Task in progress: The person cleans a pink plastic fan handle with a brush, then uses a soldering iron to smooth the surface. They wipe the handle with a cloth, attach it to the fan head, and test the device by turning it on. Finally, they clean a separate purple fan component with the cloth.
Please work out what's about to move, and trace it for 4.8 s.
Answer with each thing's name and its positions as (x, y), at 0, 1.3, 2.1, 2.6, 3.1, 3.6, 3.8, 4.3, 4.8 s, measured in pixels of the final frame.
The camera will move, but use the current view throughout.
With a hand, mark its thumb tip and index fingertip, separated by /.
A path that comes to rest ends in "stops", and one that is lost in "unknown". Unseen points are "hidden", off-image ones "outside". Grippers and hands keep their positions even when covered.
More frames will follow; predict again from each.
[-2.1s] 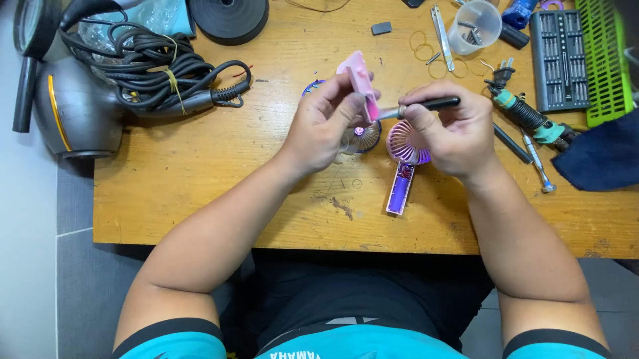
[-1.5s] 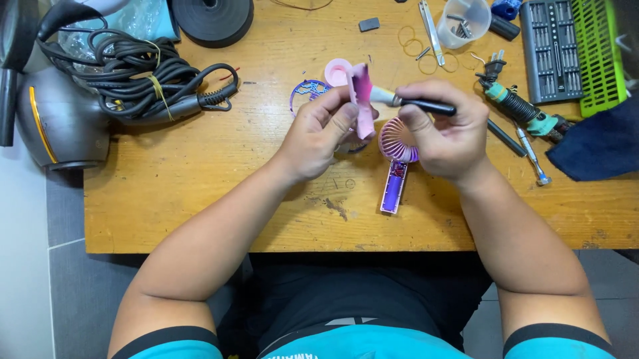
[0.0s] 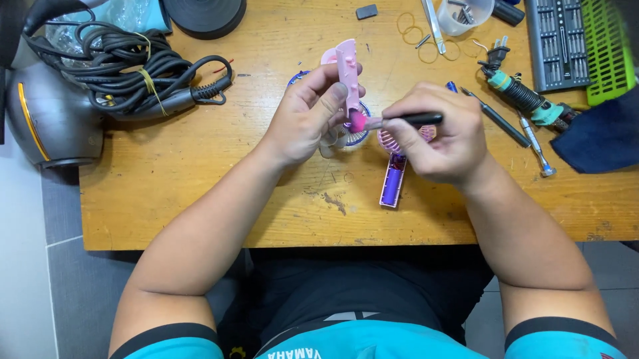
pink plastic fan handle cover: (348, 80) (360, 94) (366, 111) (366, 108) (367, 103) (361, 100) (359, 95) (362, 98) (354, 86)
makeup brush with pink bristles and black handle: (393, 122) (393, 125) (432, 82) (429, 79) (440, 78) (412, 99) (428, 96) (407, 95) (423, 108)
left hand: (343, 89)/(358, 72) (351, 101)/(370, 88) (362, 118)/(374, 107) (358, 112)/(373, 104) (361, 110)/(374, 100) (357, 108)/(367, 93) (355, 103)/(369, 88) (354, 104)/(371, 84) (347, 94)/(356, 77)
right hand: (385, 119)/(384, 118) (385, 135)/(381, 120) (427, 93)/(429, 74) (425, 93)/(423, 75) (434, 85)/(423, 89) (413, 103)/(405, 90) (427, 98)/(417, 89) (407, 108)/(403, 89) (419, 102)/(411, 98)

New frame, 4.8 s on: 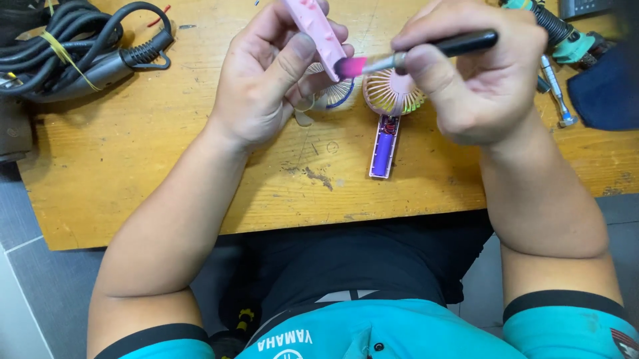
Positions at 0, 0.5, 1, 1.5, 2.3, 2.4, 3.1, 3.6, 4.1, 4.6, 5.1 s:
pink plastic fan handle cover: (319, 32) (330, 46) (321, 38) (337, 58) (321, 41) (326, 49) (357, 15) (362, 26) (374, 49) (370, 40) (368, 36)
makeup brush with pink bristles and black handle: (412, 57) (393, 38) (393, 70) (425, 17) (402, 63) (406, 40) (424, 61) (436, 44) (440, 41) outside (444, 39)
left hand: (311, 44)/(322, 18) (315, 51)/(334, 25) (316, 48)/(325, 25) (332, 67)/(349, 42) (319, 56)/(332, 30) (321, 59)/(336, 33) (348, 28)/outside (360, 50)/(368, 12) (372, 60)/(373, 20) (372, 63)/(371, 15) (372, 65)/(375, 9)
right hand: (407, 49)/(396, 42) (391, 52)/(384, 23) (386, 61)/(379, 55) (418, 28)/(406, 12) (396, 51)/(386, 48) (402, 45)/(392, 34) (425, 49)/(417, 46) (438, 46)/(426, 26) (458, 18)/(434, 32) outside (523, 70)/(527, 32)

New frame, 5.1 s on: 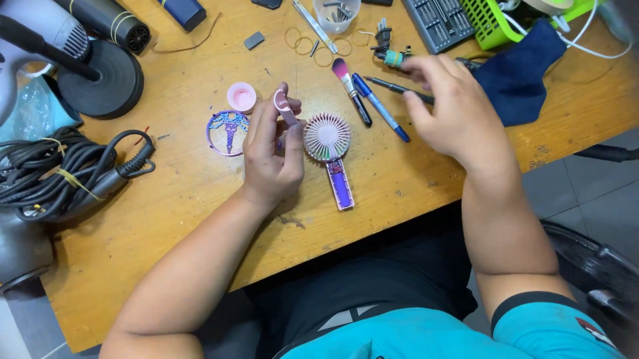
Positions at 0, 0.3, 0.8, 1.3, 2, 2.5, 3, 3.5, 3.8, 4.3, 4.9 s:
pink plastic fan handle cover: (286, 108) (286, 106) (272, 105) (283, 96) (293, 97) (295, 96) (291, 93) (286, 91) (282, 90) (282, 91) (287, 94)
teal soldering iron wrapped in black cord: (401, 62) (401, 62) (424, 36) (329, 62) (316, 69) (312, 76) (318, 75) (315, 73) (305, 75) (303, 78) (307, 72)
left hand: (295, 125)/(285, 91) (291, 123)/(253, 85) (273, 114)/(240, 78) (278, 106)/(277, 79) (285, 107)/(288, 79) (289, 108)/(287, 78) (288, 107)/(282, 77) (283, 103)/(278, 73) (273, 102)/(275, 74) (273, 102)/(276, 74) (279, 104)/(279, 77)
right hand: (409, 98)/(401, 73) (459, 91)/(459, 80) (424, 50)/(434, 27) (360, 78)/(377, 39) (363, 102)/(393, 75) (363, 105)/(390, 77) (364, 103)/(394, 74) (364, 106)/(387, 69) (357, 104)/(378, 68) (353, 104)/(375, 70) (349, 101)/(371, 62)

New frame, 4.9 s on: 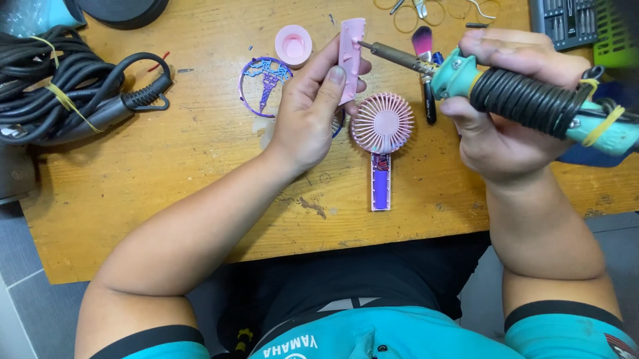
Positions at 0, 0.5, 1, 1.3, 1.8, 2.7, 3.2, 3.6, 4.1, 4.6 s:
pink plastic fan handle cover: (350, 60) (338, 49) (342, 51) (344, 52) (343, 53) (343, 52) (347, 55) (349, 56) stops
teal soldering iron wrapped in black cord: (507, 96) (517, 106) (503, 102) (501, 102) (504, 97) (513, 86) (522, 67) (525, 90) (519, 91) (531, 87)
left hand: (339, 70)/(345, 33) (329, 62)/(337, 26) (331, 63)/(339, 26) (332, 64)/(340, 26) (333, 66)/(340, 27) (335, 66)/(341, 27) (339, 68)/(344, 31) (339, 68)/(346, 30) (343, 70)/(348, 30) (347, 67)/(345, 24)
right hand: (446, 102)/(502, 60) (458, 107)/(520, 68) (446, 106)/(503, 67) (444, 107)/(500, 66) (449, 102)/(502, 60) (450, 94)/(512, 52) (472, 77)/(524, 35) (475, 102)/(528, 56) (468, 106)/(520, 59) (472, 99)/(526, 52)

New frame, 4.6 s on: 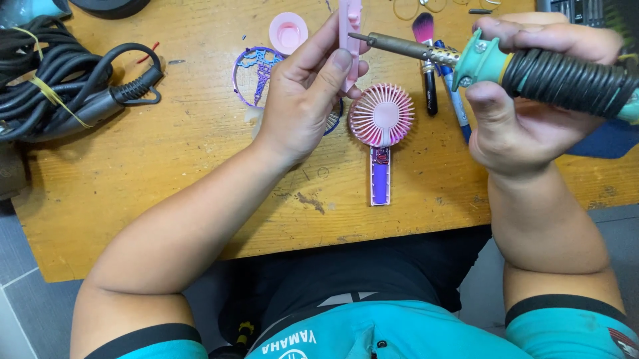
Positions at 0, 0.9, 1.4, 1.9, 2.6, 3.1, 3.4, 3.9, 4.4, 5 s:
pink plastic fan handle cover: (349, 42) (344, 35) (332, 37) (333, 41) (339, 41) (338, 31) (330, 29) (339, 36) (335, 26) (343, 36)
teal soldering iron wrapped in black cord: (537, 77) (525, 78) (521, 116) (508, 111) (503, 110) (507, 77) (498, 63) (515, 74) (548, 73) (527, 89)
left hand: (343, 57)/(341, 11) (338, 54)/(336, 10) (319, 45)/(329, 8) (317, 48)/(330, 9) (326, 51)/(331, 7) (332, 52)/(331, 7) (325, 49)/(323, 5) (332, 51)/(332, 8) (330, 45)/(328, 2) (334, 55)/(345, 22)
right hand: (474, 89)/(533, 39) (466, 91)/(523, 42) (457, 123)/(515, 76) (444, 120)/(500, 76) (433, 119)/(492, 72) (445, 94)/(492, 40) (442, 79)/(482, 30) (446, 87)/(495, 39) (485, 83)/(541, 34) (464, 106)/(510, 55)

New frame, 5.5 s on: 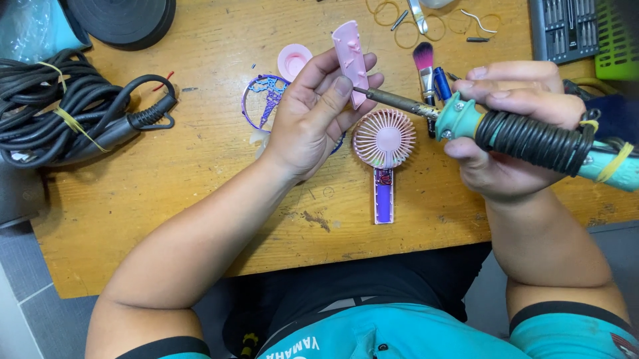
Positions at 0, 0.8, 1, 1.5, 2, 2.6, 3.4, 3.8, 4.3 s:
pink plastic fan handle cover: (351, 64) (343, 64) (352, 68) (341, 62) (338, 57) (341, 58) (333, 57) stops
teal soldering iron wrapped in black cord: (513, 135) (537, 106) (540, 99) (537, 104) (539, 126) (526, 129) (518, 101) (512, 103) (512, 125)
left hand: (346, 86)/(352, 52) (346, 87)/(342, 64) (350, 87)/(348, 63) (336, 81)/(340, 53) (329, 78)/(334, 45) (334, 80)/(339, 47) (332, 80)/(341, 47) (331, 80)/(339, 47) (329, 77)/(333, 46)
right hand: (450, 147)/(498, 100) (477, 123)/(522, 79) (482, 117)/(525, 70) (487, 119)/(526, 74) (481, 128)/(526, 94) (466, 129)/(511, 98) (458, 115)/(500, 71) (454, 115)/(495, 71) (455, 141)/(496, 92)

